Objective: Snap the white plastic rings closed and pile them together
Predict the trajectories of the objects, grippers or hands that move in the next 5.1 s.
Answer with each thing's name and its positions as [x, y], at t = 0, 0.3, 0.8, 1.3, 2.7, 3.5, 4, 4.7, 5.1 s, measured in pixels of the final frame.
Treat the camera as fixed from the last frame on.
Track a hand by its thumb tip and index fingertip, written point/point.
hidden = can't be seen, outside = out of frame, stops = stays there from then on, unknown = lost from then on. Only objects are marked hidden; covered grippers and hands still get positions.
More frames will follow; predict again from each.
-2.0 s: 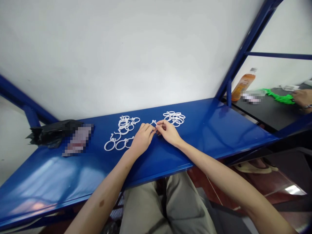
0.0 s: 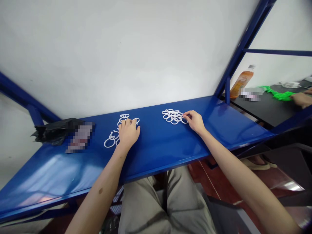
white plastic ring: [136, 121] [137, 123] [138, 124] [138, 122] [148, 126] [155, 133] [173, 116] hidden hidden
white plastic ring: hidden hidden hidden hidden hidden [140, 126] [141, 127] [151, 124] [155, 129]
left hand: [138, 126]/[136, 122] [137, 126]/[137, 126] [138, 126]/[138, 127] [139, 122]/[140, 122] [148, 123]/[148, 122] [155, 131]/[157, 128] [142, 128]/[141, 128] [148, 123]/[149, 124] [152, 125]/[153, 126]
right hand: [184, 115]/[183, 116] [184, 118]/[185, 116] [182, 120]/[184, 113] [169, 120]/[172, 114] [151, 124]/[153, 123] [158, 132]/[156, 132] [173, 118]/[170, 116] [159, 127]/[157, 122] [157, 129]/[156, 126]

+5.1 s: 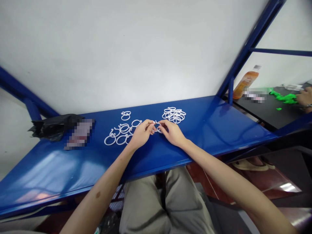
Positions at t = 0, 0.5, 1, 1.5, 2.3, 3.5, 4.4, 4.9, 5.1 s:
white plastic ring: [158, 127] [160, 126] [163, 128] [157, 130] [181, 117] hidden hidden hidden hidden
white plastic ring: hidden [154, 129] [152, 130] [152, 131] [151, 130] [161, 130] [185, 115] [187, 118] [186, 119]
left hand: [154, 124]/[155, 125] [151, 125]/[153, 123] [155, 124]/[156, 128] [155, 124]/[155, 121] [154, 129]/[153, 128] [162, 128]/[158, 123] [148, 123]/[145, 121] [147, 127]/[146, 124] [149, 127]/[149, 123]
right hand: [159, 127]/[158, 124] [162, 125]/[160, 121] [163, 124]/[164, 126] [160, 128]/[158, 125] [182, 116]/[179, 116] [164, 127]/[164, 126] [185, 115]/[181, 114] [187, 114]/[186, 115] [186, 115]/[186, 114]

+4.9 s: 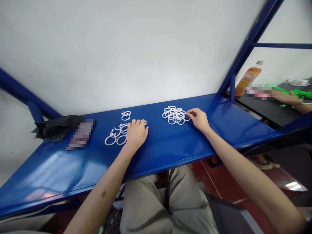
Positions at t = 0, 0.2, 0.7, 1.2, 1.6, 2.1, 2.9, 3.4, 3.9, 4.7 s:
white plastic ring: [144, 123] [146, 124] [147, 126] [153, 125] [154, 124] [154, 124] [155, 130] [153, 125] [166, 110] [180, 108]
left hand: [147, 126]/[146, 123] [149, 127]/[149, 122] [148, 127]/[150, 127] [153, 125]/[156, 123] [151, 121]/[151, 119] [154, 122]/[153, 121] [155, 127]/[154, 130] [153, 123]/[152, 121] [147, 123]/[147, 120] [152, 128]/[153, 124]
right hand: [187, 113]/[186, 113] [187, 114]/[186, 113] [190, 114]/[188, 114] [160, 121]/[158, 117] [157, 124]/[155, 119] [156, 124]/[152, 121] [156, 128]/[152, 128] [156, 125]/[155, 124] [168, 112]/[166, 111] [184, 106]/[180, 105]

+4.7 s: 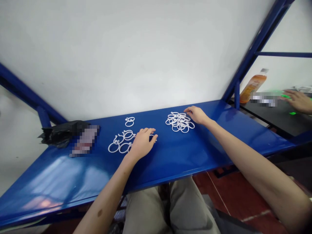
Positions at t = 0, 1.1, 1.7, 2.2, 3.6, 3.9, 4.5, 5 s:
white plastic ring: [153, 138] [159, 139] [165, 129] [190, 119] hidden hidden hidden hidden
white plastic ring: hidden hidden hidden hidden [156, 133] [157, 133] [160, 143] [166, 135]
left hand: [156, 135]/[157, 131] [159, 133]/[159, 134] [156, 131]/[154, 131] [148, 133]/[146, 133] [155, 130]/[159, 128] [158, 130]/[158, 128] [162, 141]/[159, 140] [161, 134]/[161, 128]
right hand: [188, 113]/[184, 112] [161, 136]/[159, 138] [168, 127]/[165, 125] [191, 119]/[190, 118] [162, 137]/[161, 132] [162, 136]/[163, 133] [163, 140]/[160, 142] [168, 130]/[166, 130]

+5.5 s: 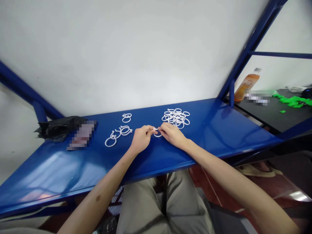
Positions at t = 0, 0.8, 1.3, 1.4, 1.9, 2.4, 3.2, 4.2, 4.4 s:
white plastic ring: [157, 133] [189, 117] [188, 118] [188, 118] hidden hidden hidden hidden hidden
white plastic ring: hidden [144, 130] [147, 131] [147, 131] [148, 127] [151, 129] [174, 116] hidden hidden
white plastic ring: hidden hidden hidden hidden hidden hidden hidden [135, 118] [143, 120]
left hand: [153, 129]/[156, 130] [147, 130]/[146, 125] [148, 130]/[149, 127] [149, 131]/[150, 127] [149, 121]/[147, 122] [151, 125]/[149, 125] [139, 123]/[136, 119] [138, 122]/[138, 121] [144, 125]/[146, 125]
right hand: [160, 130]/[159, 133] [193, 114]/[190, 113] [192, 115]/[190, 114] [193, 114]/[192, 113] [148, 130]/[146, 123] [153, 126]/[152, 127] [172, 114]/[171, 114] [175, 113]/[173, 113] [160, 125]/[157, 123]

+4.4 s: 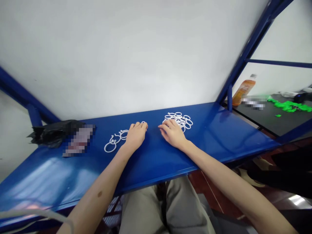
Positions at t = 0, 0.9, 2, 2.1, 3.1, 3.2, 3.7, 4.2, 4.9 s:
white plastic ring: [144, 124] [155, 128] [156, 132] [157, 131] [179, 118] [179, 118] hidden hidden hidden
white plastic ring: hidden hidden hidden hidden [149, 132] [150, 132] [156, 128] [157, 132] [157, 135]
left hand: [145, 129]/[147, 129] [154, 133]/[157, 134] [153, 129]/[153, 133] [154, 130]/[153, 131] [150, 134]/[149, 136] [150, 134]/[150, 136] [158, 134]/[158, 136] [155, 130]/[155, 130] [154, 132]/[154, 136]
right hand: [161, 129]/[158, 128] [161, 131]/[157, 124] [159, 133]/[156, 134] [160, 131]/[157, 131] [178, 118]/[177, 118] [178, 118]/[176, 118] [159, 132]/[159, 128] [161, 131]/[159, 129] [160, 134]/[159, 138]

